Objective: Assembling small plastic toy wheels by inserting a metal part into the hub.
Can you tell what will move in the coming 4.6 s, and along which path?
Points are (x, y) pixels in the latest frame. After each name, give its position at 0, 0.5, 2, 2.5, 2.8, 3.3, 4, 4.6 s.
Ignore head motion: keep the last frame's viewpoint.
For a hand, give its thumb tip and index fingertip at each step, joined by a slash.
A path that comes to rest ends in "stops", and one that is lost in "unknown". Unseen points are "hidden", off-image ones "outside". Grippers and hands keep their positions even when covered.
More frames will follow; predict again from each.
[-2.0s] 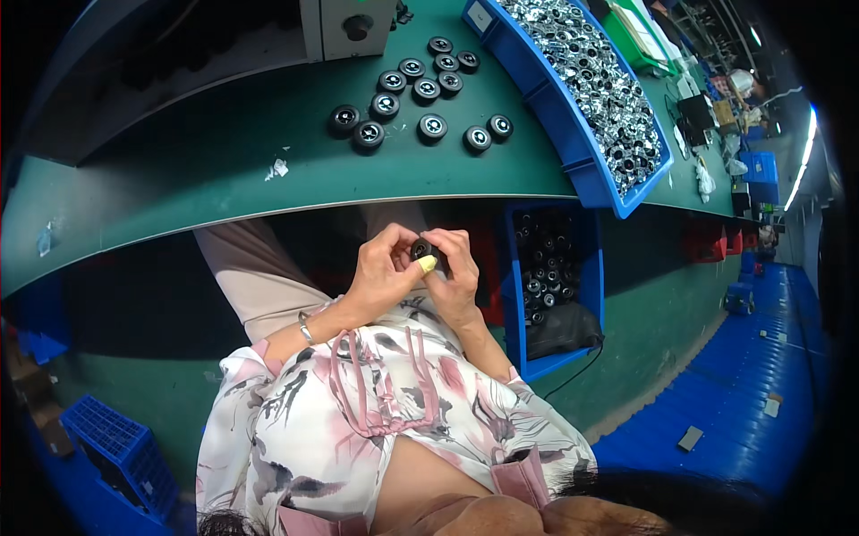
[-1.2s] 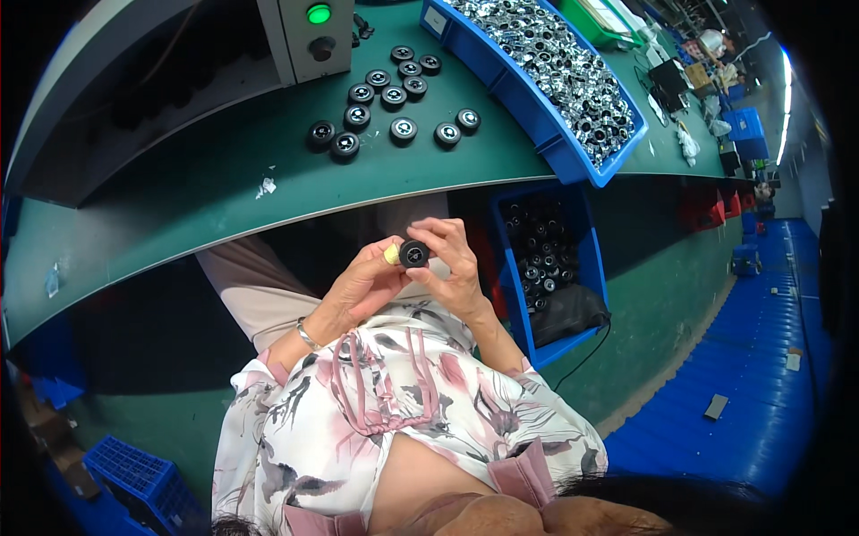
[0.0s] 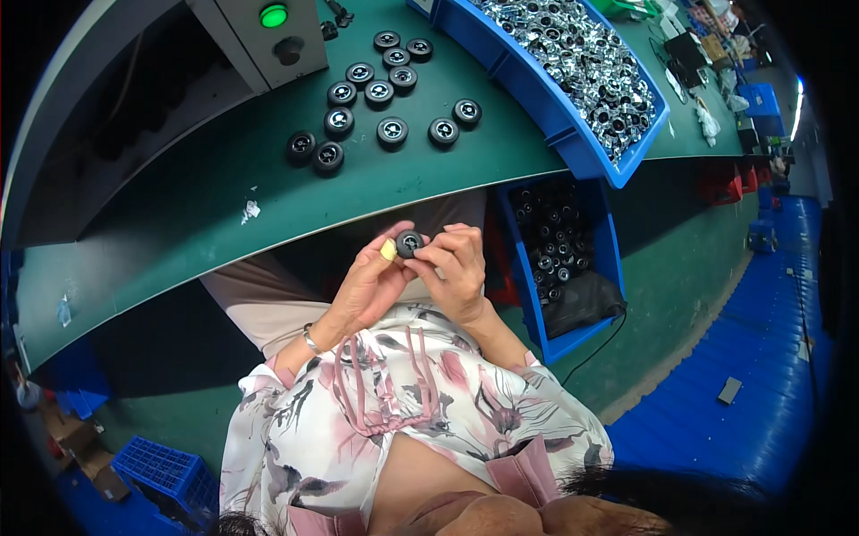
left hand: (390, 243)/(408, 226) (410, 262)/(407, 233) (409, 254)/(418, 240) (420, 264)/(412, 241) (418, 266)/(415, 237) (416, 258)/(421, 238) (399, 249)/(418, 248) (396, 248)/(413, 247)
right hand: (413, 260)/(424, 250) (434, 243)/(422, 256) (413, 268)/(422, 232) (412, 264)/(421, 239) (413, 263)/(422, 240) (418, 258)/(421, 237) (404, 268)/(414, 239) (405, 266)/(413, 237)

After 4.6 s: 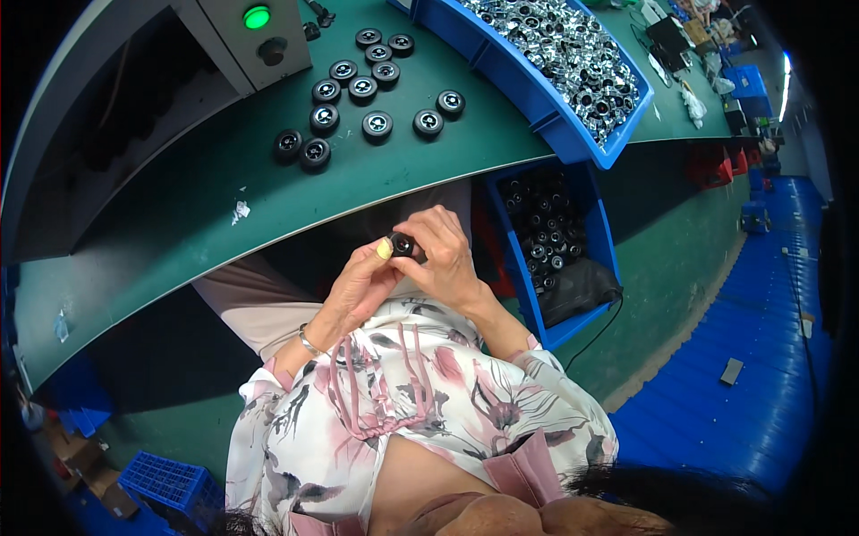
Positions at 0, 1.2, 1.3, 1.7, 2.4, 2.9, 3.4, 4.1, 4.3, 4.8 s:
black toy wheel with chrome hub: (401, 245) (404, 253) (404, 256) (396, 286) (385, 260) (363, 262) (331, 265) (330, 250) (335, 251) (345, 253)
left hand: (387, 242)/(404, 240) (392, 260)/(413, 247) (394, 262)/(413, 247) (398, 302)/(403, 267) (390, 271)/(385, 244) (361, 264)/(353, 248) (341, 269)/(326, 259) (333, 261)/(329, 246) (332, 264)/(335, 244) (340, 264)/(335, 239)
right hand: (397, 260)/(404, 230) (399, 267)/(406, 239) (399, 267)/(405, 239) (414, 277)/(394, 277) (395, 258)/(395, 243) (374, 279)/(374, 251) (347, 277)/(343, 252) (349, 257)/(346, 240) (353, 249)/(347, 237) (358, 245)/(352, 242)

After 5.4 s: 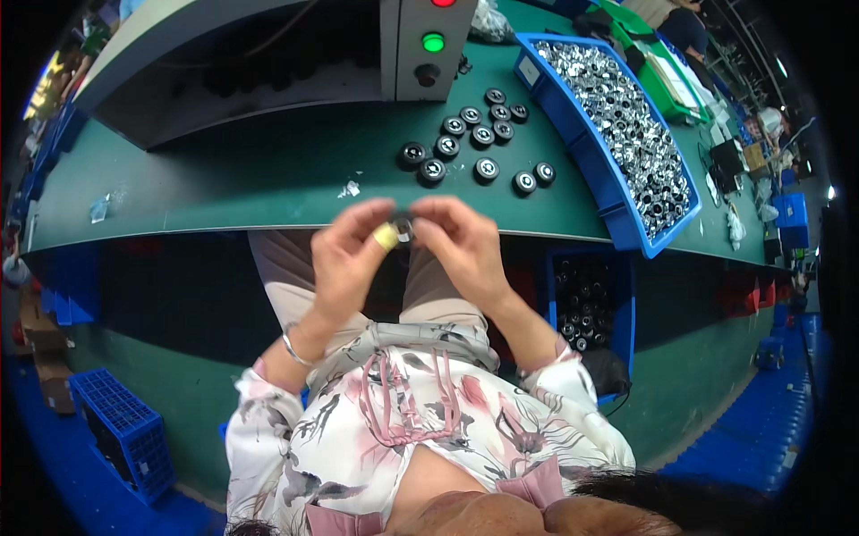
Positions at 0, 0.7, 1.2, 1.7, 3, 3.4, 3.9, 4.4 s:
black toy wheel with chrome hub: (401, 228) (363, 85) stops
black toy wheel with chrome hub: (519, 113) (519, 113) (519, 113) (519, 113) (504, 260) (541, 142) stops
black toy wheel with chrome hub: (494, 96) (494, 96) (494, 96) (494, 96) (494, 96) (494, 96) (487, 101) (488, 173)
left hand: (392, 226)/(390, 197) (354, 80)/(360, 70) (375, 154)/(387, 145) (417, 263)/(428, 257) (477, 250)/(488, 249) (501, 230)/(510, 223) (489, 254)/(496, 249) (464, 170)/(484, 170)
right hand: (419, 220)/(413, 204) (420, 199)/(419, 184) (719, 405)/(705, 366) (566, 110)/(555, 91) (485, 271)/(494, 236) (525, 153)/(532, 138) (470, 100)/(489, 90) (477, 196)/(480, 154)

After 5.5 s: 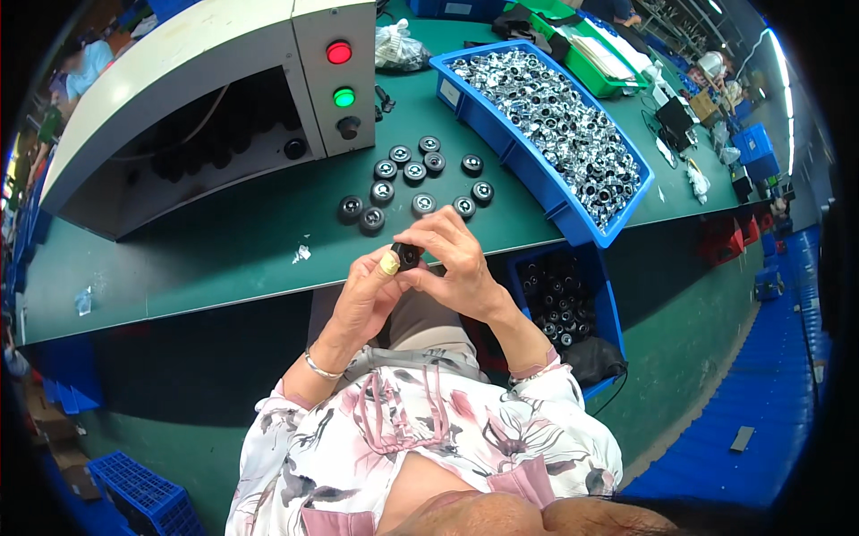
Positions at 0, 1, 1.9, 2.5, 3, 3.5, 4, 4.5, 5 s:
black toy wheel with chrome hub: (405, 255) hidden (452, 185) stops
black toy wheel with chrome hub: (434, 162) (436, 164) (421, 265) (413, 264) (410, 265) (413, 266) (372, 246) (271, 157) (268, 147)
left hand: (391, 253)/(415, 248) (410, 273)/(421, 264) (415, 281)/(424, 242) (423, 283)/(408, 248) (417, 281)/(406, 252) (422, 283)/(409, 252) (376, 259)/(366, 228) (276, 167)/(270, 150) (262, 156)/(262, 135)
right hand: (407, 273)/(403, 237) (437, 174)/(437, 152) (421, 268)/(415, 247) (407, 279)/(418, 238) (404, 280)/(413, 249) (415, 279)/(414, 252) (408, 257)/(396, 234) (396, 275)/(384, 265) (430, 148)/(425, 126)

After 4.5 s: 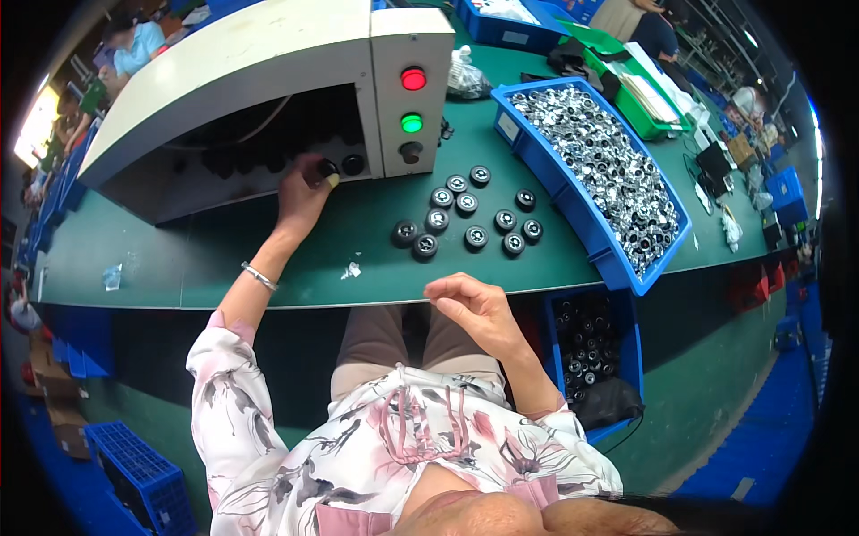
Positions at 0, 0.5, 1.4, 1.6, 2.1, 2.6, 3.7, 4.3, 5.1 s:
black toy wheel with chrome hub: (479, 176) (478, 173) (447, 299) (444, 302) (445, 305) (457, 303) (455, 304) (489, 190) hidden
left hand: (330, 178)/(325, 161) (315, 165)/(318, 145) (437, 298)/(454, 288) (435, 301)/(451, 292) (437, 303)/(452, 294) (437, 299)/(458, 300) (440, 295)/(453, 300) (460, 296)/(473, 291) (447, 294)/(457, 293)
right hand: (442, 300)/(431, 289) (482, 178)/(479, 156) (447, 312)/(447, 280) (444, 316)/(445, 286) (444, 319)/(445, 288) (465, 299)/(461, 281) (465, 308)/(461, 300) (493, 182)/(495, 171) (456, 196)/(448, 172)

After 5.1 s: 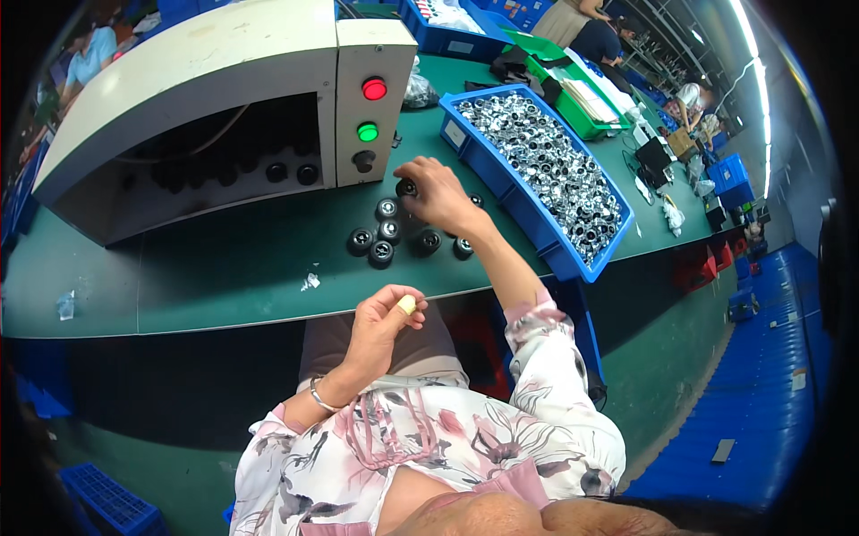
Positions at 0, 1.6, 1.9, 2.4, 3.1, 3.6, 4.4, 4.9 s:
black toy wheel with chrome hub: (405, 189) (417, 333) (419, 340) (416, 349) (417, 350) (399, 346) (387, 342) (419, 331)
left hand: (409, 296)/(418, 295) (409, 331)/(419, 316) (414, 343)/(422, 329) (417, 354)/(415, 337) (425, 354)/(412, 341) (393, 339)/(413, 337) (380, 336)/(396, 328) (417, 337)/(424, 325)
right hand: (409, 202)/(401, 179) (415, 338)/(413, 314) (417, 351)/(416, 324) (414, 357)/(414, 334) (417, 351)/(418, 332) (404, 349)/(406, 324) (389, 353)/(384, 324) (416, 343)/(416, 321)

